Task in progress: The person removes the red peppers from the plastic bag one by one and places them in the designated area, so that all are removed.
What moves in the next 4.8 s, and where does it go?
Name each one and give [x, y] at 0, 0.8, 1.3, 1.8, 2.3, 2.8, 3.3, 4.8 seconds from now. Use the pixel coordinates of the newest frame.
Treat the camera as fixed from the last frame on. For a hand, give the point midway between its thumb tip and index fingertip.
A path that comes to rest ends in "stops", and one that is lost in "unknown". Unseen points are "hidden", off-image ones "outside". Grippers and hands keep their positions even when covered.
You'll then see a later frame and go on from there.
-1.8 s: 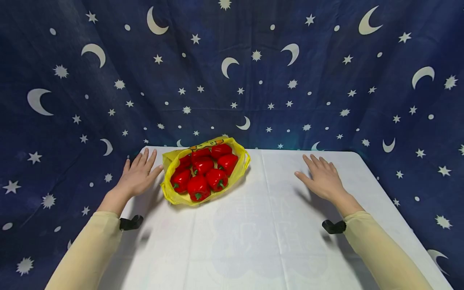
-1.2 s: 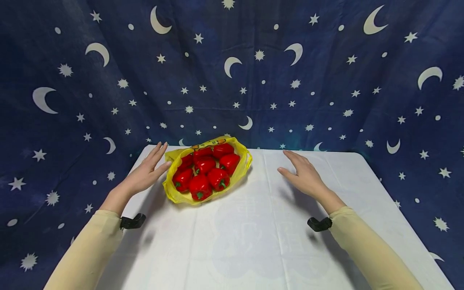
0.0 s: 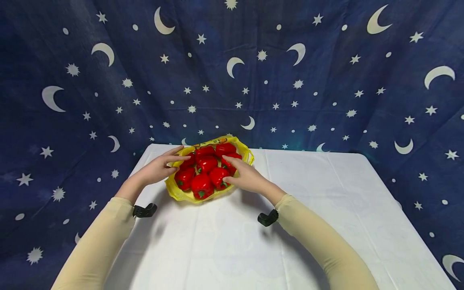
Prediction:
red bell pepper: [220, 178] [219, 178] [218, 177] [218, 177] [220, 177] [224, 174] [234, 169] [285, 158]
right hand: [224, 168] [220, 174] [218, 175] [217, 175] [218, 176] [222, 173] [236, 168] [289, 153]

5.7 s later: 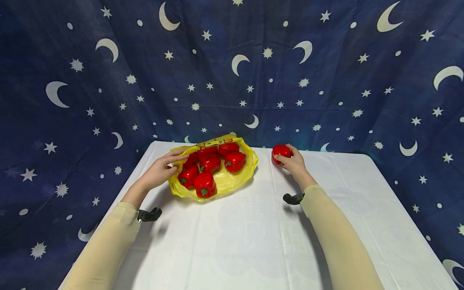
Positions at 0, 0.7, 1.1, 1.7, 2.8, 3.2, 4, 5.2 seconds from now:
right hand: [284, 150] [282, 151] [281, 150] [287, 146] [245, 156] [229, 164] [211, 174] [208, 180]

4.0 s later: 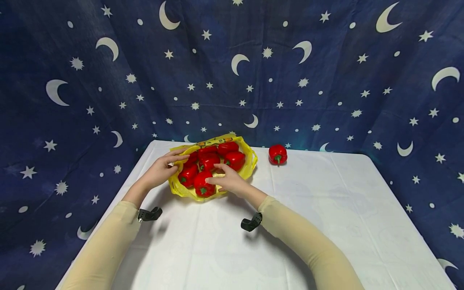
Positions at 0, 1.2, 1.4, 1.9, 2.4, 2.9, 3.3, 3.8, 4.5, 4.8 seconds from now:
red bell pepper: [204, 184] [204, 184] [205, 185] [206, 184] [214, 181] [215, 179] [214, 179] [215, 179] [226, 172] [236, 168]
right hand: [210, 174] [207, 179] [207, 178] [208, 177] [215, 175] [215, 179] [214, 180] [215, 180] [225, 172] [236, 167]

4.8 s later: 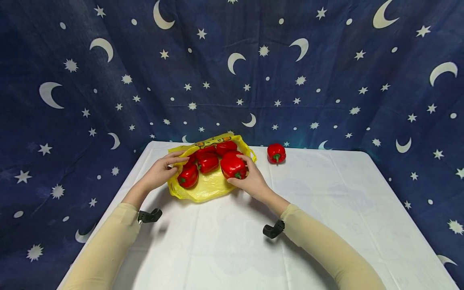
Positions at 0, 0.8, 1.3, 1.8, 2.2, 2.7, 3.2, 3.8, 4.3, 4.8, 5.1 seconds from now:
red bell pepper: [233, 168] [280, 154] [302, 151] [304, 155] [302, 154] stops
right hand: [234, 167] [283, 153] [306, 150] [307, 153] [305, 153] [304, 153] [305, 153] [312, 146] [275, 147] [231, 165] [216, 168]

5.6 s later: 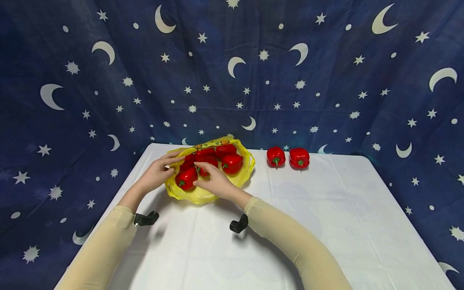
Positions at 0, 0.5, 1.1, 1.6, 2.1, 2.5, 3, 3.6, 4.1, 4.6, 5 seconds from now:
red bell pepper: [186, 179] [186, 179] [189, 183] [199, 186] [198, 184] [196, 185] [196, 186] [197, 186] [200, 184] [206, 180] [221, 173]
right hand: [195, 173] [188, 176] [190, 179] [203, 181] [197, 184] [196, 186] [197, 185] [197, 187] [200, 184] [208, 180] [224, 174]

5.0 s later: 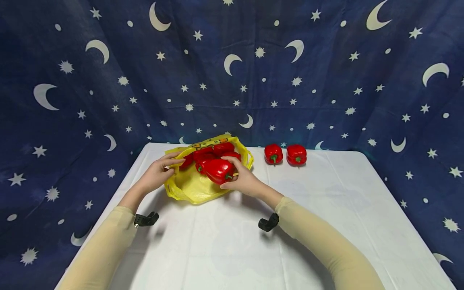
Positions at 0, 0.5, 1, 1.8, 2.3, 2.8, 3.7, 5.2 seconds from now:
red bell pepper: [219, 171] [252, 160] [289, 151] [319, 146] [325, 150] [324, 155] [322, 156] [320, 156]
right hand: [222, 172] [255, 161] [292, 151] [325, 146] [329, 150] [329, 154] stops

